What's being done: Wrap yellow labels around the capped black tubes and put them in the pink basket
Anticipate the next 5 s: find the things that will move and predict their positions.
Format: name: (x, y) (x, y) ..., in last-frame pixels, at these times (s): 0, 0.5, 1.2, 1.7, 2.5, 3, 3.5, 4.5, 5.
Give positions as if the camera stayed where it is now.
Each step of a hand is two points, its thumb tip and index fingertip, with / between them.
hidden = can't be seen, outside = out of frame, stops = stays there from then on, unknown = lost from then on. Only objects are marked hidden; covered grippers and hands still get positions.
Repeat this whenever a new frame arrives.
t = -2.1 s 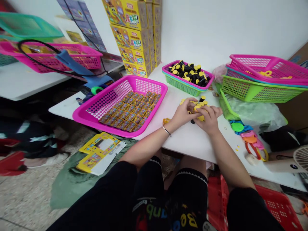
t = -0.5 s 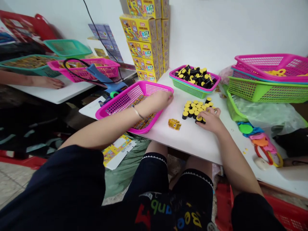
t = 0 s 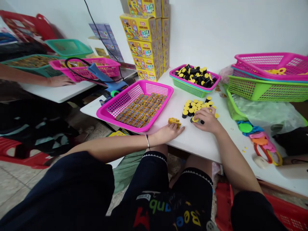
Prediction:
small stack of yellow labels: (176, 124) (175, 134) stops
yellow-capped black tube: hidden hidden (199, 114) (218, 100) (208, 105) (202, 108) (200, 107) (197, 108) (195, 112)
yellow label sleeve: hidden hidden (176, 125) (194, 104) (198, 105) (194, 108) (195, 108) (193, 109) (194, 114)
left hand: (174, 130)/(183, 127) (174, 146)/(177, 141) (174, 130)/(180, 125) (198, 106)/(198, 95) (198, 107)/(196, 96) (202, 115)/(196, 95) (197, 112)/(200, 98) (203, 113)/(196, 100) (201, 117)/(201, 106)
right hand: (193, 121)/(195, 121) (193, 121)/(195, 121) (196, 116)/(197, 115) (221, 102)/(225, 96) (209, 106)/(212, 101) (201, 112)/(204, 106) (200, 109)/(202, 104) (197, 116)/(198, 105) (192, 120)/(193, 111)

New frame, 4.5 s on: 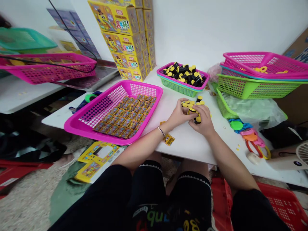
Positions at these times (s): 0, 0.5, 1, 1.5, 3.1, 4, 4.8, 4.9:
yellow-capped black tube: (191, 110) (189, 115) (187, 116) (188, 117) hidden hidden hidden hidden
yellow label sleeve: hidden hidden hidden hidden hidden (167, 139) (190, 107) (191, 108)
left hand: (197, 116)/(189, 102) (196, 121)/(194, 108) (192, 119)/(189, 105) (194, 123)/(192, 103) unknown
right hand: (191, 119)/(191, 107) (186, 123)/(187, 114) (186, 121)/(183, 116) (187, 122)/(185, 119) (182, 121)/(179, 112) (187, 116)/(185, 113) (206, 102)/(208, 99) (208, 102)/(207, 99)

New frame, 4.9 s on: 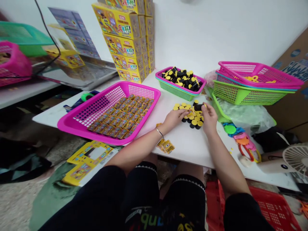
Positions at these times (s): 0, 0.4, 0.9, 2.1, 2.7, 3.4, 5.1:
yellow-capped black tube: (199, 107) (196, 110) (192, 112) (188, 113) (183, 116) (185, 118) hidden
yellow label sleeve: (187, 111) (188, 111) (184, 114) (183, 114) (183, 118) hidden hidden
left hand: (187, 113)/(187, 116) (187, 112)/(191, 109) (192, 120)/(190, 107) (192, 120)/(185, 106) (187, 120)/(181, 108) (191, 123)/(185, 109) unknown
right hand: (203, 106)/(202, 103) (199, 108)/(199, 105) (194, 114)/(193, 108) (184, 122)/(186, 112) (183, 121)/(181, 115) (183, 124)/(183, 119) (190, 118)/(192, 114)

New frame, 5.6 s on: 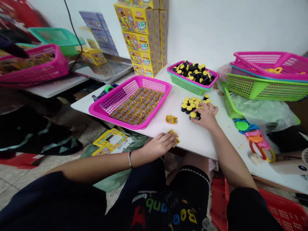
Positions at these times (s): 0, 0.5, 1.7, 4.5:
yellow-capped black tube: (195, 115) (205, 107) (203, 104) (190, 105)
yellow label sleeve: (172, 134) (182, 119) (194, 107) (189, 106)
left hand: (167, 145)/(176, 142) (188, 123)/(186, 120) (193, 108)/(192, 106) (196, 113)/(191, 101)
right hand: (191, 117)/(194, 114) (200, 108)/(205, 104) (203, 105)/(203, 100) (188, 117)/(188, 107)

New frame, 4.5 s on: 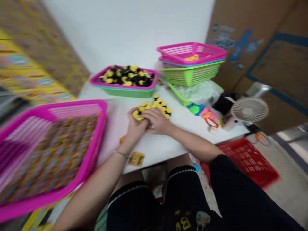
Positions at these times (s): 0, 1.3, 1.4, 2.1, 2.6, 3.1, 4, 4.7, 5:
yellow-capped black tube: (139, 116) (64, 156) (50, 169) hidden hidden hidden hidden hidden hidden
yellow label sleeve: (138, 117) (61, 158) (48, 170) hidden hidden hidden hidden hidden hidden
yellow-capped black tube: hidden hidden hidden (161, 120) (155, 118) (152, 112) (150, 110) (145, 116) (140, 114)
yellow label sleeve: hidden hidden hidden hidden (136, 164) (133, 142) (143, 115) (140, 119) (135, 118)
left hand: (149, 120)/(138, 110) (89, 158)/(77, 153) (73, 169)/(63, 166) (63, 162)/(62, 159) (136, 180)/(142, 168) (139, 144)/(140, 141) (146, 119)/(140, 108) (149, 121)/(138, 109) (146, 118)/(126, 105)
right hand: (143, 128)/(138, 118) (152, 113)/(151, 103) (151, 116)/(147, 108) (157, 124)/(160, 117) (150, 125)/(154, 116) (148, 120)/(152, 110) (149, 109)/(148, 104) (143, 117)/(149, 114) (144, 123)/(143, 110)

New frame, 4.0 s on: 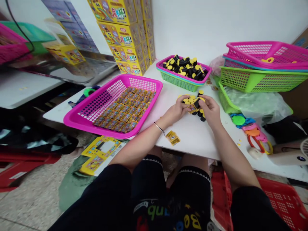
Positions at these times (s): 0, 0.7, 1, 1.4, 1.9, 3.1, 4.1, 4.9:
yellow-capped black tube: (198, 102) (191, 106) (188, 102) (187, 107) (185, 107) (123, 124) hidden hidden
yellow label sleeve: (188, 105) (185, 107) (183, 105) (186, 109) (185, 109) (123, 124) hidden hidden
yellow-capped black tube: hidden hidden hidden hidden hidden hidden (186, 114) (210, 100)
yellow label sleeve: hidden hidden hidden hidden hidden hidden (177, 141) (192, 105)
left hand: (189, 109)/(188, 97) (192, 112)/(188, 98) (191, 108)/(180, 91) (192, 114)/(188, 99) (191, 110)/(183, 95) (129, 125)/(128, 121) (174, 146)/(180, 144) (194, 110)/(191, 100)
right hand: (199, 101)/(198, 96) (191, 107)/(194, 105) (189, 111)/(192, 100) (185, 117)/(185, 107) (185, 114)/(183, 107) (199, 112)/(201, 105) (183, 117)/(185, 111) (212, 101)/(211, 94)

